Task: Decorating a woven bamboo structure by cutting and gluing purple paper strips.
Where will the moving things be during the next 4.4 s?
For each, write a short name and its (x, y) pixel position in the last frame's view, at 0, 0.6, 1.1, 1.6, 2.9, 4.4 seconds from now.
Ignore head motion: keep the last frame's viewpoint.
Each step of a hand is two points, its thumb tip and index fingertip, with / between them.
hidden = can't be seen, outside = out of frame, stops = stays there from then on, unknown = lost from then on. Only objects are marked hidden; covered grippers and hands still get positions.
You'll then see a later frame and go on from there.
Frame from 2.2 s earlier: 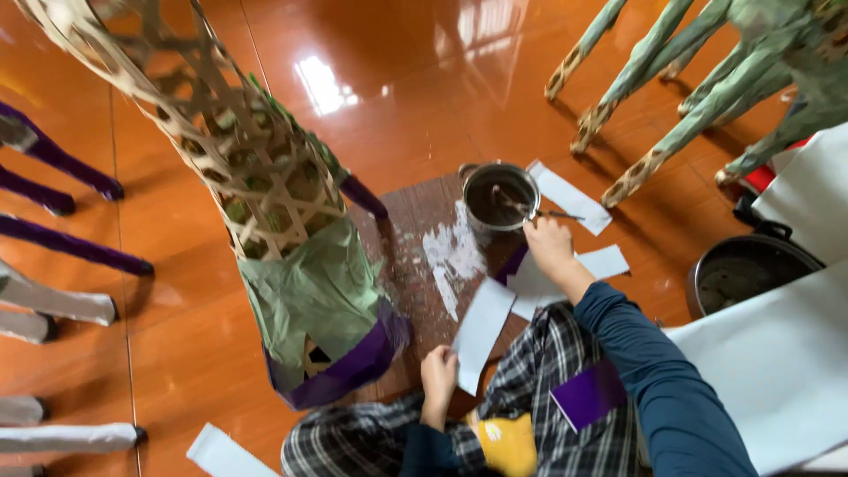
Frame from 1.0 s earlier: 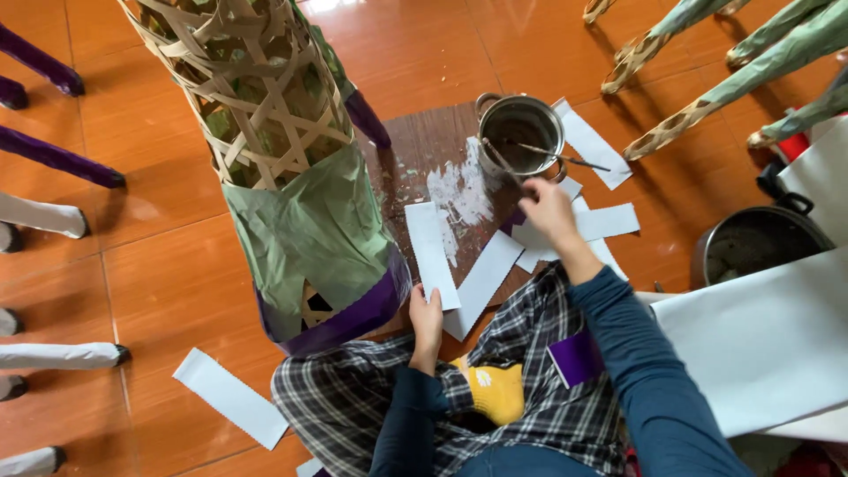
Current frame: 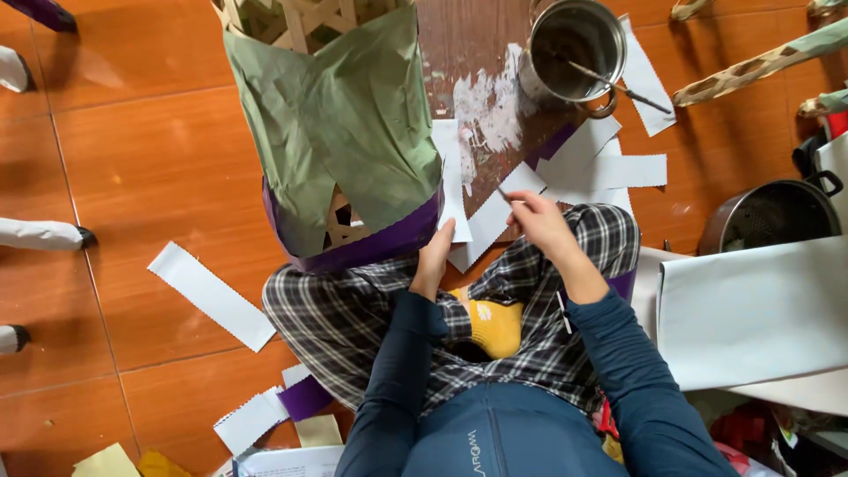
purple paper strip with white back: (450, 179) (436, 184) (447, 183) (448, 184) (491, 279) (375, 247)
thin wooden glue brush: (504, 195) (470, 230) (482, 258) (459, 154) (591, 116) (591, 116)
left hand: (463, 220)/(444, 228) (441, 226)/(438, 223) (440, 222)/(440, 223) (443, 225)/(439, 226) (458, 269)/(459, 265) (214, 285)/(260, 299)
right hand: (517, 204)/(509, 195) (504, 276)/(496, 253) (513, 309)/(510, 304) (473, 206)/(461, 177) (522, 181)/(513, 172) (507, 213)/(502, 237)

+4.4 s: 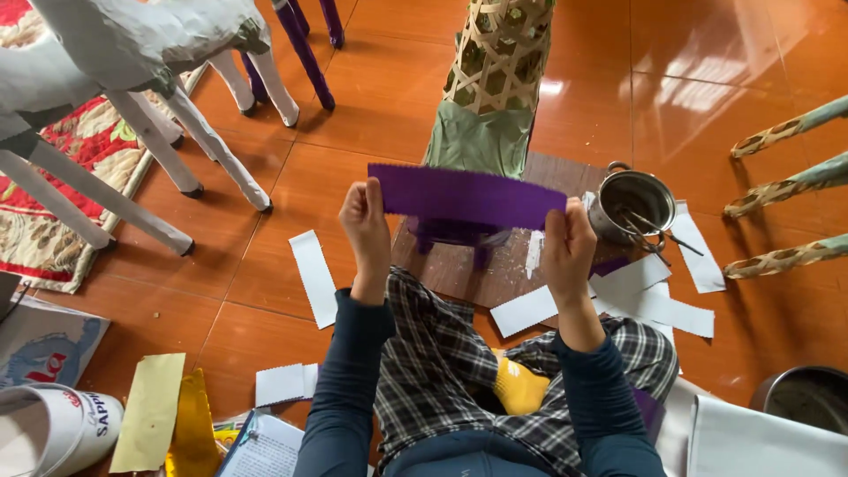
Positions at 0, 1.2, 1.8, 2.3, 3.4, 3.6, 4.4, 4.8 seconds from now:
purple paper strip with white back: (466, 197) (478, 181) (475, 179) (472, 179) (471, 174) (472, 175) (487, 172) (487, 172)
thin wooden glue brush: (639, 232) (639, 232) (639, 232) (639, 232) (639, 232) (639, 232) (639, 232) (654, 223)
left hand: (375, 179)/(387, 205) (403, 151)/(403, 181) (419, 156)/(414, 181) (418, 160)/(418, 165) (429, 193)/(418, 159) (412, 179)/(423, 161) (516, 301)/(515, 288) (523, 321)/(516, 304)
right hand: (553, 207)/(544, 228) (541, 182)/(524, 208) (519, 183)/(514, 208) (521, 186)/(518, 198) (522, 192)/(520, 161) (521, 197)/(518, 167) (549, 283)/(549, 277) (634, 251)/(640, 237)

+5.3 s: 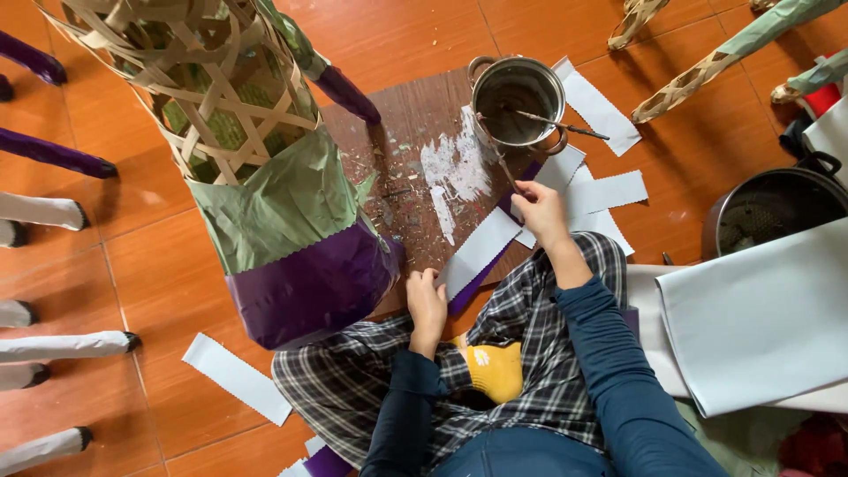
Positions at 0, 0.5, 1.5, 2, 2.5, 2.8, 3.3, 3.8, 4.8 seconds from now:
purple paper strip with white back: (477, 253) (478, 258) (432, 234) (424, 227) (426, 226) (429, 235) (428, 238) (422, 260) (430, 306)
thin wooden glue brush: (500, 158) (498, 159) (431, 217) (456, 304) (470, 258) (422, 215) (420, 214) (455, 266) (429, 462)
left hand: (446, 287)/(438, 275) (440, 286)/(434, 275) (439, 273)/(432, 264) (434, 266)/(439, 264) (429, 265)/(429, 264) (436, 271)/(435, 270) (439, 298)/(440, 284) (438, 309)/(440, 295) (425, 470)/(435, 449)
right hand: (514, 197)/(515, 182) (524, 186)/(510, 186) (478, 244)/(454, 225) (502, 335)/(490, 317) (500, 296)/(494, 281) (452, 246)/(434, 225) (456, 250)/(440, 225) (467, 313)/(466, 303) (455, 439)/(454, 422)

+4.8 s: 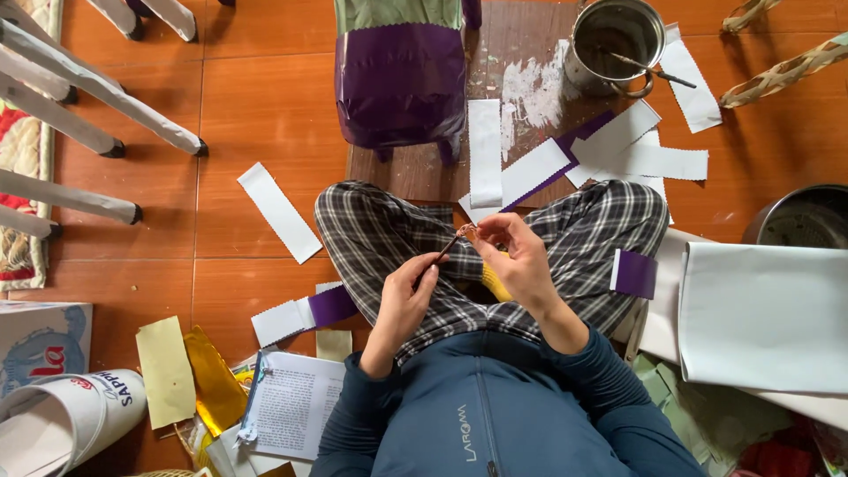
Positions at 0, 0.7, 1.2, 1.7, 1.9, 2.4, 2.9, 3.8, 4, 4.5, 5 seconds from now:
thin wooden glue brush: (443, 253) (436, 248) (437, 256) (435, 248) (435, 254) (440, 258) (425, 233) (437, 261) stops
left hand: (433, 268)/(447, 258) (429, 264)/(443, 264) (429, 260)/(436, 251) (436, 266)/(441, 257) (435, 264)/(440, 255) (442, 272)/(448, 262) (423, 254)/(430, 248) (427, 276)/(441, 273) (433, 280)/(443, 268) (427, 277)/(439, 266) (430, 270)/(447, 273)
right hand: (470, 245)/(475, 229) (477, 255)/(476, 251) (462, 280)/(464, 276) (483, 259)/(485, 263) (473, 259)/(469, 265) (471, 238)/(467, 237) (477, 232)/(463, 222) (499, 262)/(486, 249) (499, 246)/(458, 224) (492, 262)/(470, 253) (496, 258)/(490, 262)

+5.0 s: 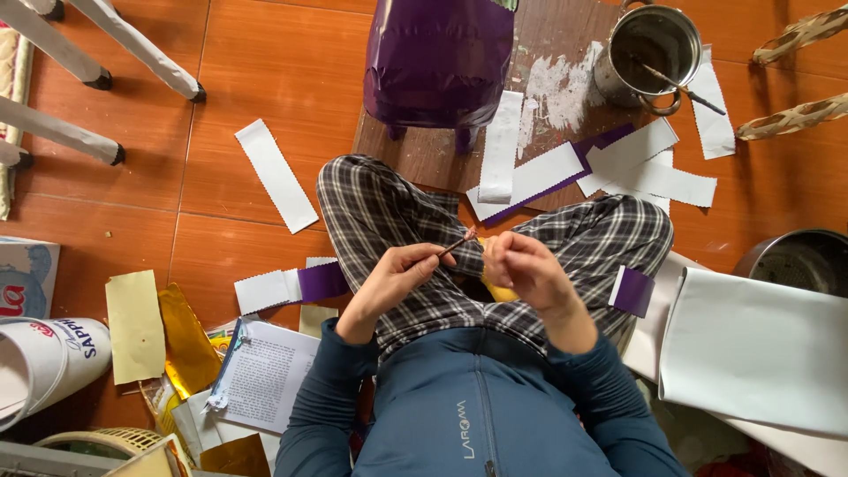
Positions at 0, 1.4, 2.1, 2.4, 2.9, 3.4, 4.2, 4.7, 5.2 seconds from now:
purple paper strip with white back: (501, 147) (501, 147) (501, 147) (501, 147) (501, 147) (501, 147) (501, 147) (501, 147) (520, 134)
thin wooden glue brush: (450, 248) (458, 251) (465, 269) (451, 249) (457, 259) (454, 255) (441, 242) (463, 225) (534, 179)
left hand: (437, 256)/(453, 261) (438, 268)/(451, 260) (447, 279)/(458, 272) (432, 256)/(442, 249) (439, 266)/(451, 278) (437, 263)/(448, 274) (433, 254)/(438, 243) (472, 172)/(488, 171) (503, 209)/(507, 185)
right hand: (504, 252)/(497, 256) (517, 240)/(479, 221) (506, 236)/(494, 237) (492, 255)/(482, 248) (489, 250)/(484, 228) (514, 238)/(503, 196) (474, 234)/(479, 201) (466, 244)/(469, 230) (548, 224)/(549, 195)

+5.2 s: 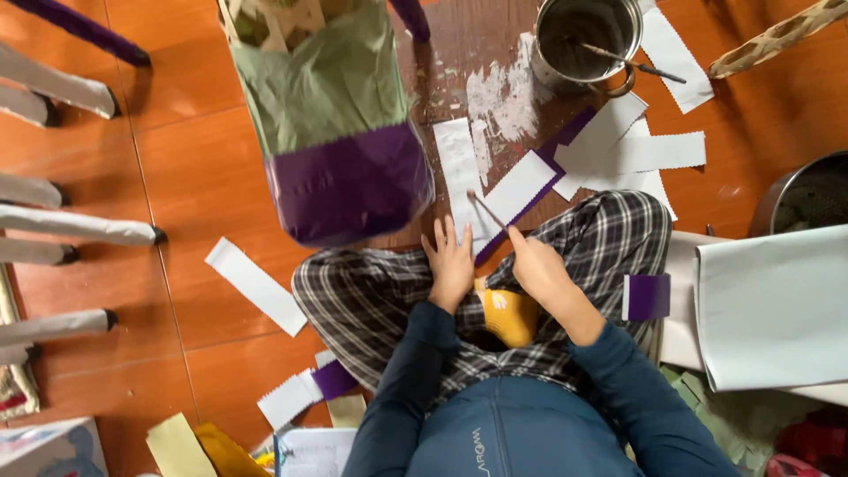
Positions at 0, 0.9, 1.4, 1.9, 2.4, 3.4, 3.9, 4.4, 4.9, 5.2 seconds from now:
purple paper strip with white back: (460, 178) (456, 188) (456, 233) (454, 288) (300, 186) (322, 141) (312, 142) (319, 131) (326, 127) (326, 127)
thin wooden glue brush: (490, 215) (559, 103) (552, 92) (576, 90) stops
left hand: (473, 253)/(468, 227) (454, 238)/(458, 223) (447, 269)/(448, 251) (425, 312)/(431, 303) (185, 246)/(199, 232) (254, 157)/(252, 143) (242, 194)/(243, 145) (230, 192)/(237, 135) (279, 188)/(233, 166) (301, 166)/(259, 142)
right hand: (520, 258)/(510, 226) (584, 109)/(552, 105) (573, 89)/(551, 87) (464, 282)/(453, 256) (419, 108)/(411, 120) (391, 123)/(388, 104) (385, 146)/(369, 93) (393, 151)/(377, 88) (420, 196)/(420, 144) (406, 198)/(414, 150)

